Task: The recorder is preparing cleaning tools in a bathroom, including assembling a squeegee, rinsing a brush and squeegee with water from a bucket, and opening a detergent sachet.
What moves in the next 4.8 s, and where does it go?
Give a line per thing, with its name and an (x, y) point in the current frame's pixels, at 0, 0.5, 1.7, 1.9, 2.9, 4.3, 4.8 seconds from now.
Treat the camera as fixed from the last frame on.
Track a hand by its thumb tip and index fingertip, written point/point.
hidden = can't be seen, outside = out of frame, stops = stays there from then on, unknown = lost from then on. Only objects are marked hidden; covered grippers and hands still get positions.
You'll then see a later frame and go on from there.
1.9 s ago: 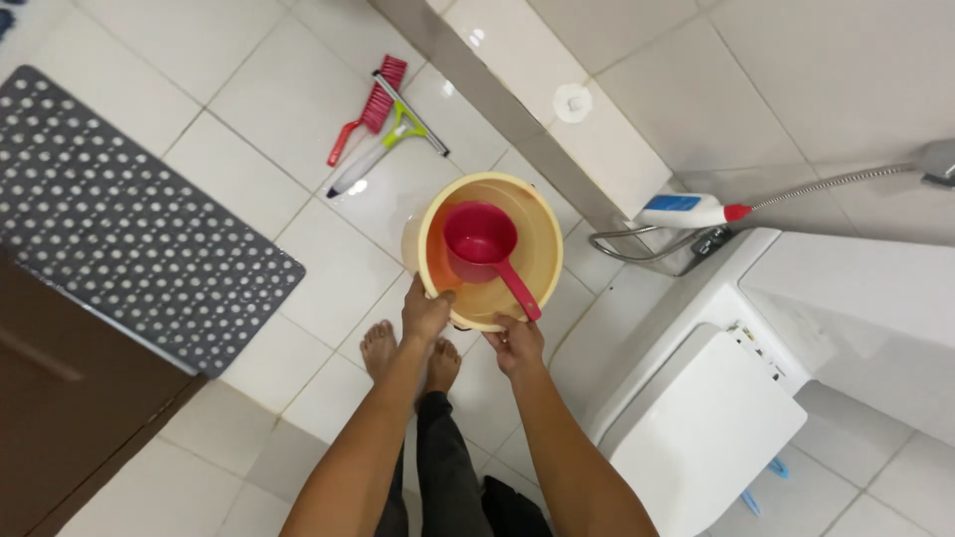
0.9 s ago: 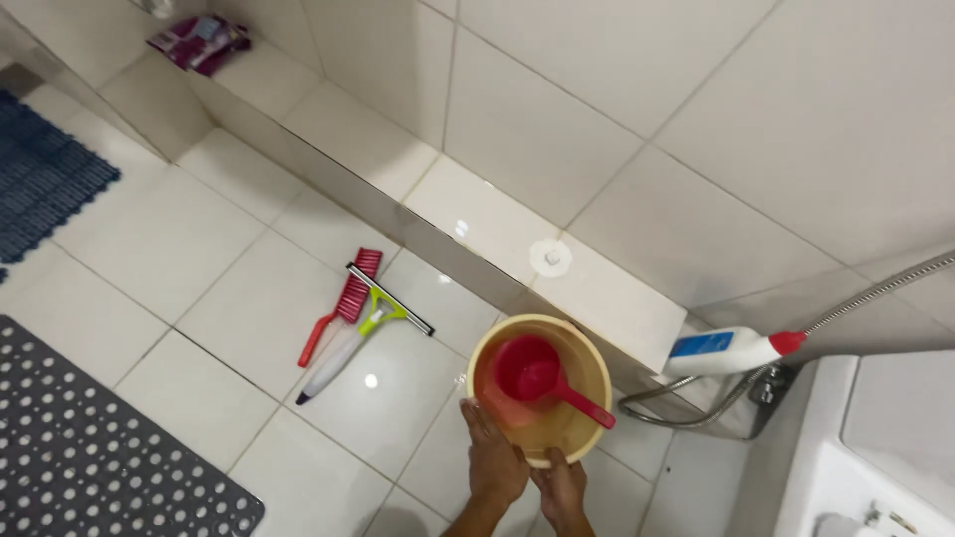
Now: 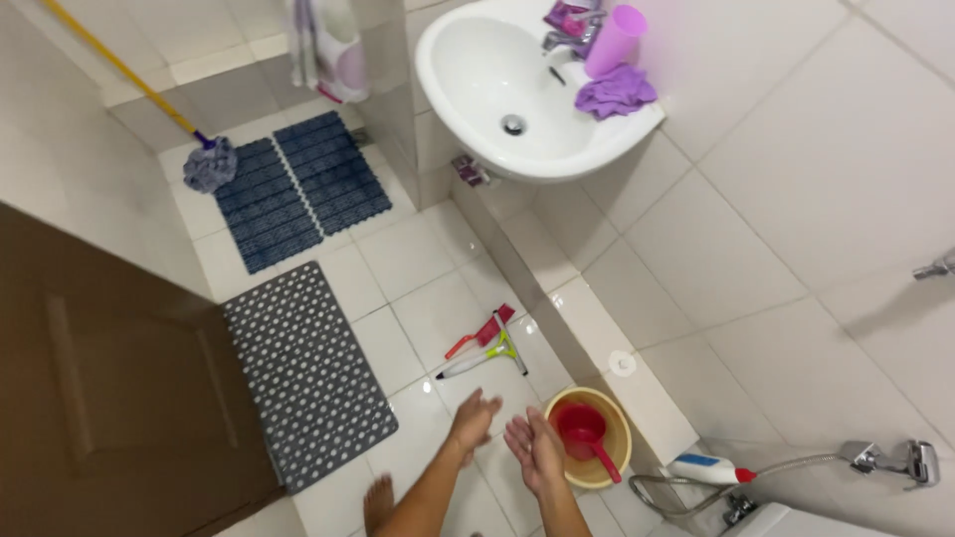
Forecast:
left hand: (497, 397)/(477, 388) (364, 294)/(360, 294) (417, 178)/(424, 173) (431, 185)/(438, 183) (444, 176)/(449, 174) (452, 177)/(457, 176) (436, 180)/(442, 181)
right hand: (533, 414)/(526, 409) (407, 311)/(408, 310) (433, 183)/(441, 184) (453, 191)/(459, 193) (472, 181)/(471, 183) (469, 175)/(468, 178) (461, 185)/(464, 187)

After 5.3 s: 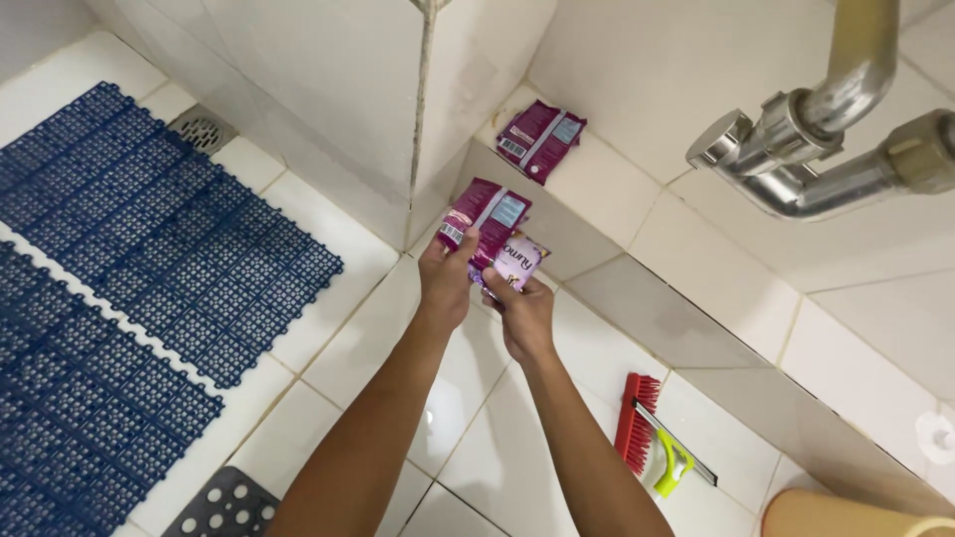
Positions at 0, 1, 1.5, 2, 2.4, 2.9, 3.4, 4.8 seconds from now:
lavender Downy sachet: (512, 263) (526, 257) (522, 262) (492, 307) (543, 404) hidden hidden hidden
dark purple sachet pack: (483, 221) (530, 147) (540, 143) stops
left hand: (470, 229)/(468, 215) (522, 192)/(507, 154) (509, 232)/(524, 243) (485, 300)/(493, 294) (529, 346)/(549, 355) unknown
right hand: (493, 271)/(492, 268) (515, 269)/(512, 263) (511, 275)/(506, 270) (517, 312)/(504, 315) (588, 369)/(577, 382) unknown

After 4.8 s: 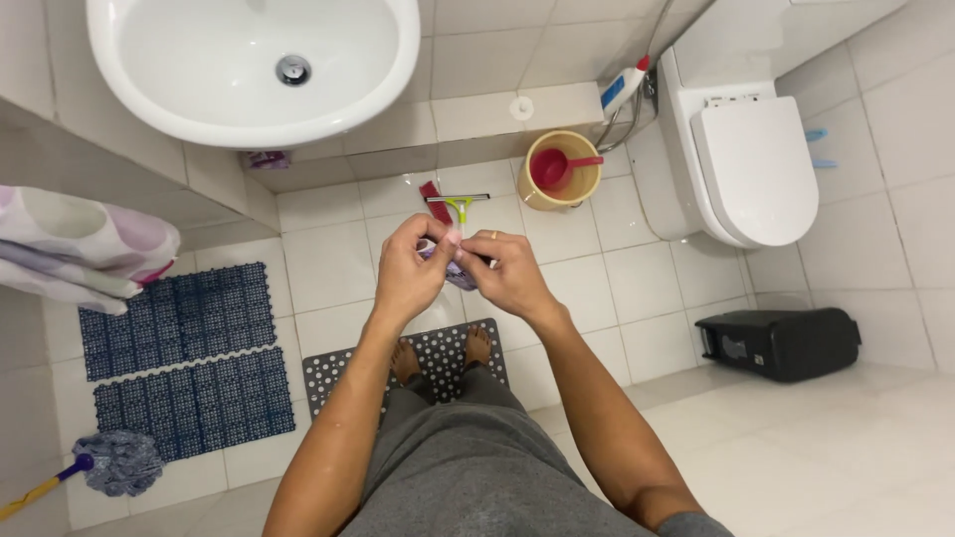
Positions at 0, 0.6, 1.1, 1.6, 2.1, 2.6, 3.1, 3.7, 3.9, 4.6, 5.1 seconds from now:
lavender Downy sachet: (452, 261) (459, 261) (437, 259) (432, 292) (449, 300) (455, 320) (442, 262) (432, 255) (435, 244) (441, 252) (445, 252)
left hand: (459, 234)/(449, 243) (441, 229)/(444, 233) (431, 232)/(425, 233) (441, 260)/(439, 260) (436, 247)/(438, 262) (449, 270)/(457, 274) (421, 225)/(429, 236) (427, 232)/(430, 228) (414, 231)/(419, 222) (418, 231)/(416, 228) (418, 242)/(415, 240)
right hand: (458, 253)/(455, 246) (460, 242)/(459, 236) (449, 240)/(447, 229) (453, 262)/(455, 262) (446, 263)/(445, 263) (458, 283)/(460, 275) (458, 242)/(452, 239) (447, 222)/(445, 212) (456, 211)/(452, 210) (437, 225)/(439, 223) (436, 240)/(437, 235)

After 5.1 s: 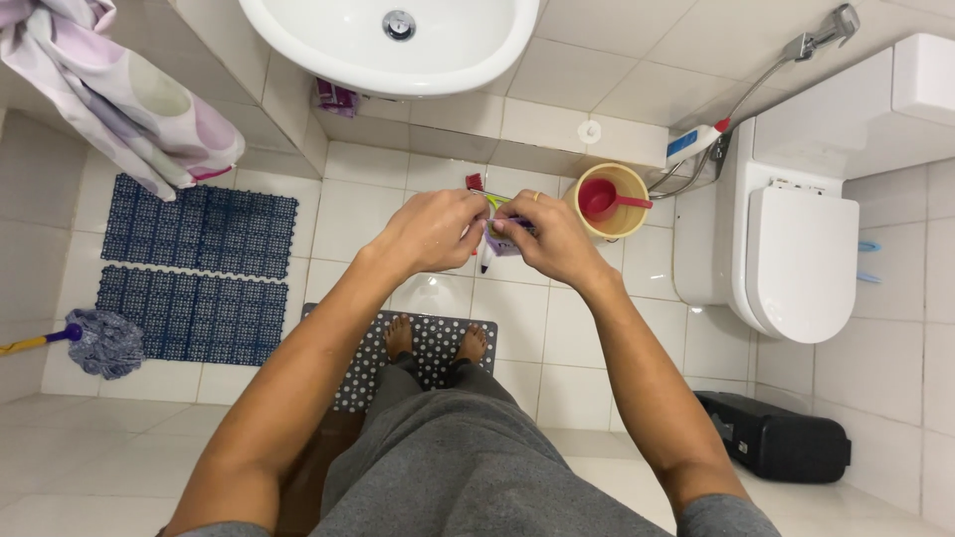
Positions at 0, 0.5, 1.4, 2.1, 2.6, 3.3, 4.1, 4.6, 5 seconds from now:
lavender Downy sachet: (501, 239) (501, 233) (495, 240) (482, 245) (472, 244) (477, 244) (484, 235) (466, 238) (482, 221)
left hand: (479, 221)/(476, 219) (485, 220)/(484, 214) (474, 226)/(475, 219) (473, 240)/(458, 244) (469, 222)/(454, 241) (463, 224)/(464, 236) (485, 216)/(482, 217) (473, 216)/(475, 218) (434, 195)/(451, 196)
right hand: (498, 224)/(500, 220) (498, 224)/(502, 218) (492, 232)/(500, 233) (488, 238)/(485, 234) (484, 240)/(477, 232) (479, 225)/(476, 218) (489, 209)/(490, 209) (496, 210)/(501, 212) (523, 188)/(523, 192)

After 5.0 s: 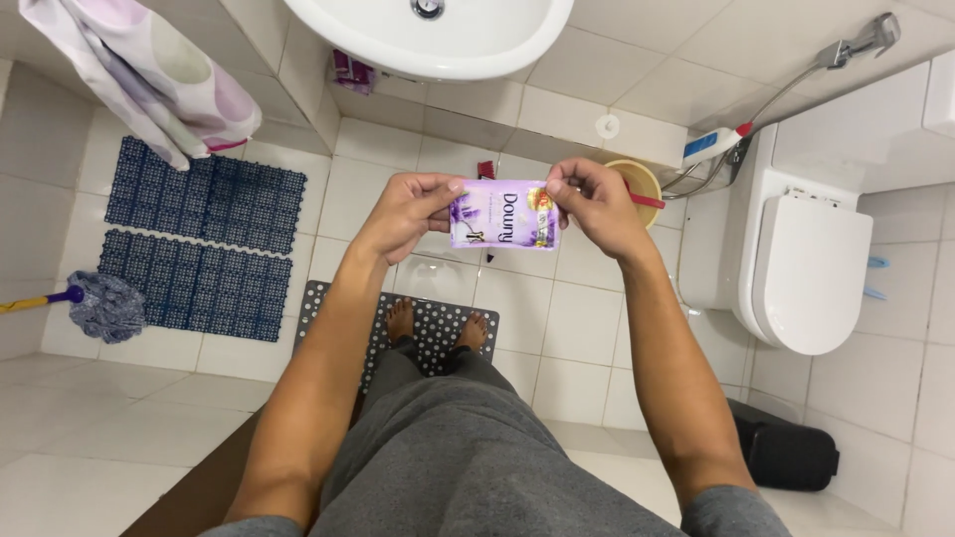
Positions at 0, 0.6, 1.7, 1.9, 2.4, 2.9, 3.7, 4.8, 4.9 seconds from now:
lavender Downy sachet: (504, 215) (509, 179) (521, 185) (522, 178) (535, 194) (529, 199) (530, 199) (511, 235) (509, 234)
left hand: (458, 186)/(473, 187) (445, 182)/(466, 175) (461, 206)/(476, 199) (458, 199)/(473, 189) (489, 239)/(497, 223) (493, 243)/(502, 230) (484, 223)/(497, 223) (506, 189)/(504, 209) (506, 190)/(506, 208)
right hand: (549, 185)/(548, 188) (569, 180)/(559, 168) (572, 183)/(575, 163) (573, 181)/(577, 161) (584, 166)/(587, 147) (576, 175)/(585, 144) (577, 174)/(581, 153) (533, 209)/(568, 205) (534, 209)/(570, 205)

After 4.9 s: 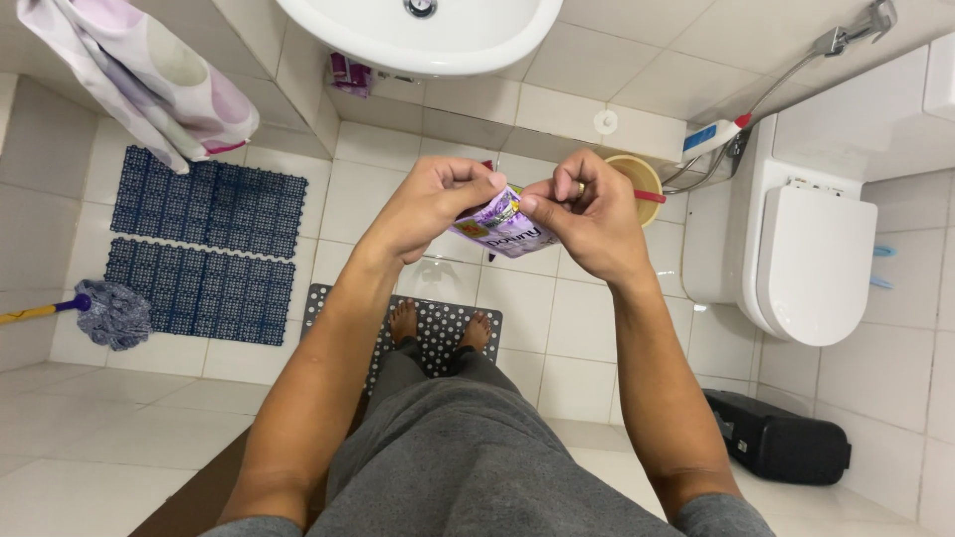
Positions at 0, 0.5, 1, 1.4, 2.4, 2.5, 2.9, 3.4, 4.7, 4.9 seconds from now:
lavender Downy sachet: (503, 224) (515, 227) (513, 237) (515, 238) (534, 239) (551, 244) (598, 258) (584, 261) (541, 284) (561, 251)
left hand: (499, 179)/(500, 198) (505, 181)/(503, 187) (506, 199)/(495, 204) (511, 192)/(495, 204) (536, 205)/(529, 227) (554, 202)/(546, 222) (615, 215)/(598, 225) (606, 223)/(583, 232) (551, 238)/(559, 248) (561, 199)/(561, 220)
right hand: (527, 198)/(562, 193) (520, 203)/(552, 198) (505, 227)/(512, 226) (508, 223)/(518, 231) (540, 234)/(545, 236) (561, 225)/(562, 230) (609, 240)/(617, 248) (599, 235)/(604, 254) (561, 260)/(578, 254) (572, 225)/(580, 228)

